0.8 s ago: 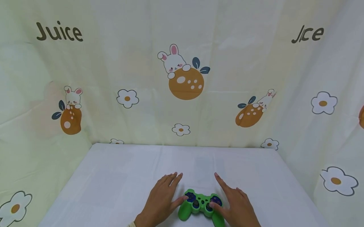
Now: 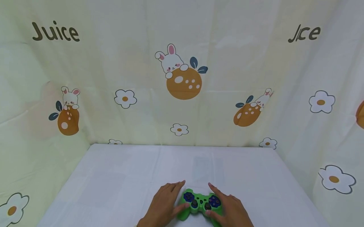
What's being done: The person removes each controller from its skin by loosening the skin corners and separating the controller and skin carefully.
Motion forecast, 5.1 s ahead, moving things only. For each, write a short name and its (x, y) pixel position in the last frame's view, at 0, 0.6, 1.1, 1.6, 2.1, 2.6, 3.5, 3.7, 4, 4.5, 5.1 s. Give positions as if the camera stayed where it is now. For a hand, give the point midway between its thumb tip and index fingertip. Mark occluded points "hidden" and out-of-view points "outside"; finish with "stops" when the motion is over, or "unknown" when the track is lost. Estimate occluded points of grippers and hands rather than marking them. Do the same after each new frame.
left hand: (193, 189) (194, 194) (194, 195) (195, 196) (195, 195) (195, 195) (196, 196) (195, 196) (195, 195) (194, 194) (193, 193)
right hand: (212, 195) (212, 200) (213, 201) (212, 202) (212, 202) (213, 203) (217, 200) (216, 201) (217, 200) (216, 198) (215, 197)

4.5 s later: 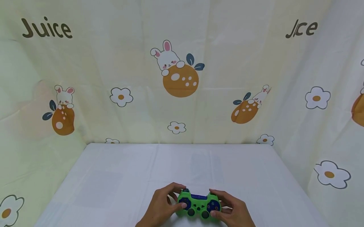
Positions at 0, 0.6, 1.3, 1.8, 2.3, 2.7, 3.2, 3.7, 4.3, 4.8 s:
green silicone controller skin: (198, 206) (197, 205) (197, 207) (196, 203) (196, 205) (195, 206) (195, 207) (194, 201) stops
left hand: (192, 192) (191, 191) (191, 192) (190, 192) (190, 194) (191, 197) (191, 199) (190, 198) (189, 200) (189, 203)
right hand: (214, 196) (213, 194) (215, 193) (214, 194) (212, 196) (212, 200) (211, 201) stops

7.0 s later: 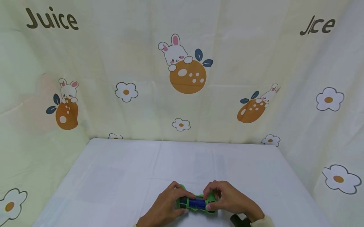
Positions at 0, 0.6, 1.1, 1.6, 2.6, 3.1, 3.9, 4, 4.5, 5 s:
left hand: (197, 202) (197, 202) (197, 201) (197, 201) (199, 200) (199, 200) (200, 200) (200, 201) (201, 201) (204, 202)
right hand: (210, 199) (210, 199) (211, 199) (213, 200) (215, 206) (218, 210) (225, 209) (225, 208) (217, 203) (213, 201)

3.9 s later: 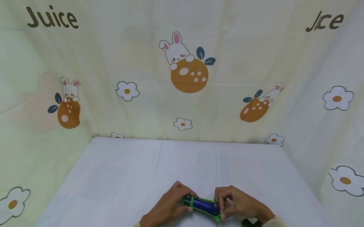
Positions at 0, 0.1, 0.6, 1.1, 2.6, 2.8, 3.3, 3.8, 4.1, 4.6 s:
left hand: (201, 200) (201, 200) (202, 201) (206, 202) (201, 201) (200, 200) (198, 199) (192, 198) (196, 197) (199, 206)
right hand: (226, 209) (226, 209) (218, 203) (215, 201) stops

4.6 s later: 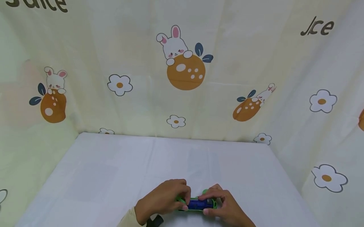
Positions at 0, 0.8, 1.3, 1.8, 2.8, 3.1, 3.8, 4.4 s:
left hand: (193, 204) (194, 203) (194, 204) (193, 205) (183, 206) (182, 206) (184, 202) (188, 201)

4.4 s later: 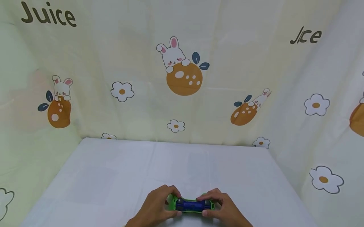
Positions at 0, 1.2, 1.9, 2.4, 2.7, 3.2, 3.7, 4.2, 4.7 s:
blue game controller: (193, 206) (189, 198) (189, 196) (188, 197) stops
green silicone controller skin: (191, 206) (189, 202) (189, 199) (188, 200) (186, 201) stops
left hand: (187, 202) (183, 186) (182, 188) (182, 188) (180, 187) (181, 187) (180, 189) (179, 191) (178, 193)
right hand: (206, 200) (206, 188) (207, 187) (207, 189) (204, 189) (204, 187) (204, 187) (206, 188) (207, 189)

